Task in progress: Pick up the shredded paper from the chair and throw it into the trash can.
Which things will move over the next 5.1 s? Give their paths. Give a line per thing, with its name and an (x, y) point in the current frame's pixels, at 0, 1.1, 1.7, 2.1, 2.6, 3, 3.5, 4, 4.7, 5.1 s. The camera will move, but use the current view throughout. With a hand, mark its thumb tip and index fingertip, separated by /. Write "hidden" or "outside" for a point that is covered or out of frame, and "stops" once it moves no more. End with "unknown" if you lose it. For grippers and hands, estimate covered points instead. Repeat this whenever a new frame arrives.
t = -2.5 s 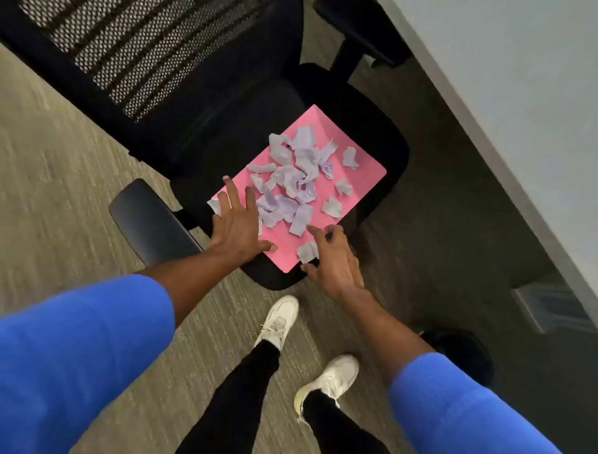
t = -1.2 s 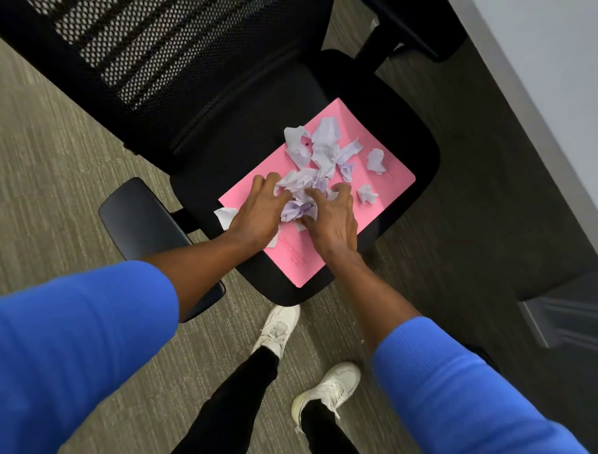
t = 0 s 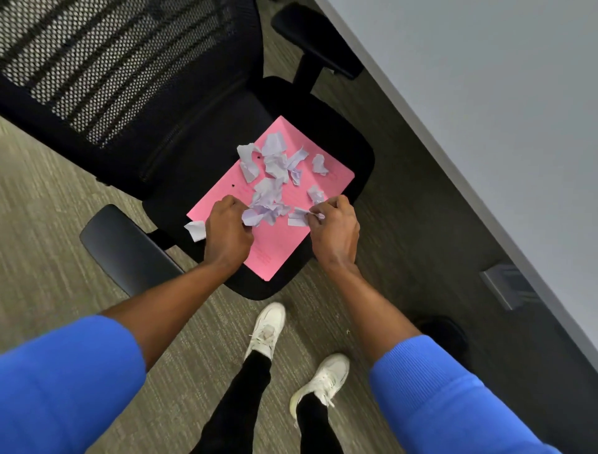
bunch of white paper scraps: (271, 206) (445, 348) (449, 358) (433, 352) stops
bunch of white paper scraps: (282, 166) (282, 166) (282, 166) (282, 166) (282, 166) (282, 166) (282, 167) (280, 174) (304, 190) (370, 245)
left hand: (243, 224)/(245, 217) (411, 346)/(418, 341) (433, 359)/(434, 342) (429, 363)/(434, 338) (403, 319)/(397, 306) (339, 239)/(328, 222) (297, 206)/(262, 153) (264, 192)/(270, 170) (268, 202)/(269, 205) (349, 250)/(349, 252)
right hand: (311, 213)/(316, 208) (466, 363)/(474, 358) (459, 368)/(460, 360) (464, 365)/(462, 355) (434, 311)/(437, 297) (360, 237)/(379, 210) (307, 202)/(299, 156) (290, 185)/(287, 167) (329, 195)/(333, 190) (388, 260)/(392, 256)

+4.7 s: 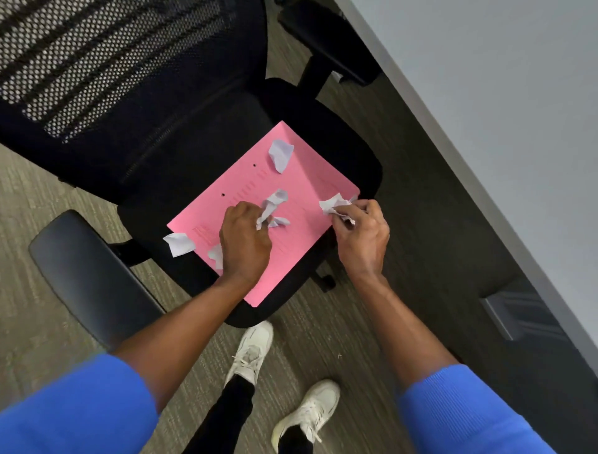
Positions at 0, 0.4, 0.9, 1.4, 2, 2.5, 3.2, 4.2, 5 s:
bunch of white paper scraps: (304, 205) (374, 272) (441, 374) (449, 396) (437, 386) hidden hidden hidden hidden
small wad of white paper scraps: (192, 248) (192, 248) (192, 248) (192, 248) (192, 248) (192, 248) (192, 248) (191, 245) (246, 246)
small wad of white paper scraps: (280, 155) (280, 155) (280, 155) (280, 155) (280, 155) (280, 155) (280, 155) (280, 161) (298, 199)
left hand: (261, 218)/(263, 222) (352, 279)/(351, 280) (420, 380)/(424, 375) (443, 392)/(436, 385) (446, 399)/(436, 382) (423, 385)/(421, 391) (290, 279)/(287, 277) (208, 252)/(204, 252) (239, 252)/(240, 251)
right hand: (333, 215)/(337, 209) (395, 293)/(399, 287) (453, 396)/(456, 396) (459, 407)/(464, 408) (457, 414)/(459, 406) (453, 397)/(457, 390) (346, 268)/(361, 246) (268, 189)/(270, 182) (297, 202)/(296, 197)

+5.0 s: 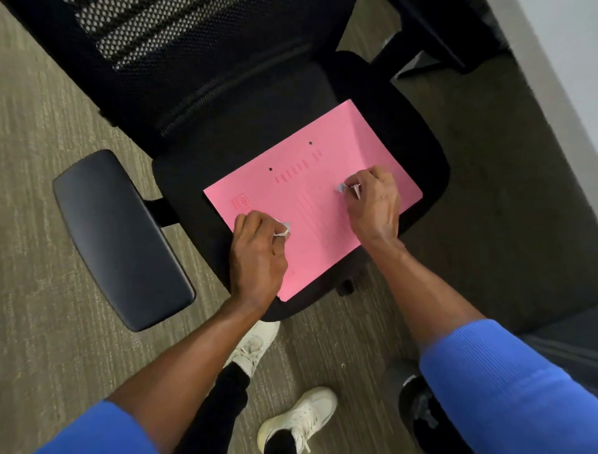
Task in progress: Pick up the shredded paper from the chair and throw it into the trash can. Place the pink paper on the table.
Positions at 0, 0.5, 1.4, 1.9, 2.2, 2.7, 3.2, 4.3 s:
small wad of white paper scraps: (282, 230) (433, 305) (491, 448) (480, 448) hidden hidden hidden hidden
small wad of white paper scraps: (349, 189) (455, 317) outside outside hidden hidden hidden hidden
pink paper folder: (313, 197) (313, 197) (313, 197) (313, 197) (313, 197) (313, 197) (313, 197) (343, 275)
left hand: (280, 234)/(281, 233) (413, 300)/(417, 296) (470, 429)/(465, 424) (467, 436)/(455, 423) (454, 428)/(441, 417) (420, 324)/(413, 326) (315, 171)/(303, 166) (282, 270)/(262, 249)
right hand: (352, 191)/(351, 186) (437, 307)/(439, 304) outside outside outside (441, 375)/(438, 367) (344, 281)/(364, 270) (388, 386)/(420, 351)

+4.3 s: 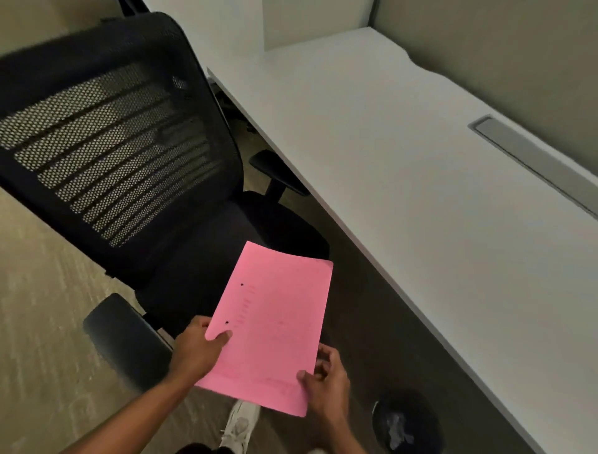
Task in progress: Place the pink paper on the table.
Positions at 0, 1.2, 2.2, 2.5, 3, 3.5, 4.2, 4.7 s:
pink paper folder: (272, 326) (401, 284) (410, 164) (408, 155) (419, 137) (435, 120) (440, 111) (445, 108)
left hand: (229, 331)/(216, 323) (342, 309)/(350, 264) (349, 157)/(364, 142) (369, 143)/(371, 131) (394, 132)/(381, 113) (409, 114)/(403, 97) (414, 104)/(411, 89) (414, 100)/(409, 84)
right hand: (301, 377)/(314, 351) (460, 360)/(492, 335) (442, 199)/(467, 181) (435, 190)/(458, 167) (436, 160)/(454, 142) (449, 140)/(460, 135) (451, 129)/(459, 127) (458, 128)/(467, 124)

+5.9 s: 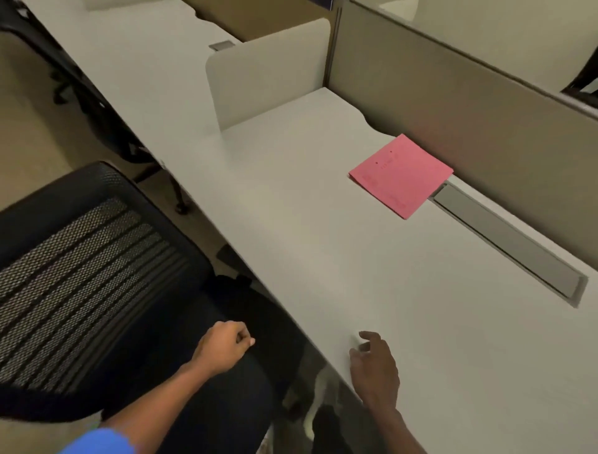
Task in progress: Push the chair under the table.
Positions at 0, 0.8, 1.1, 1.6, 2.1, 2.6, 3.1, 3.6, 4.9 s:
black mesh office chair: (149, 337) (149, 337) (149, 337) (149, 337) (156, 337) (151, 340) (123, 370) (100, 423) (131, 429)
left hand: (253, 340)/(248, 346) outside outside outside outside outside outside outside outside
right hand: (355, 349)/(360, 334) outside/(321, 453) outside outside outside outside outside outside outside

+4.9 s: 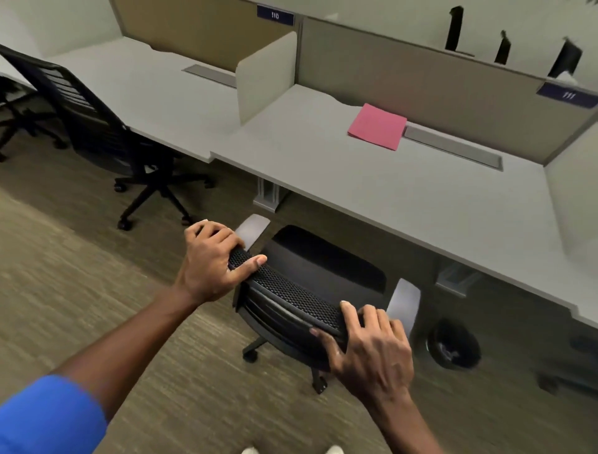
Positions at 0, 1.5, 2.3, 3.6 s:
black mesh office chair: (304, 304) (363, 243) (367, 234) (369, 235)
left hand: (259, 255)/(241, 249) (347, 185)/(330, 189) (354, 175)/(337, 183) (359, 177)/(341, 183)
right hand: (319, 326)/(349, 308) (405, 227)/(426, 223) (411, 220)/(433, 214) (412, 216)/(434, 213)

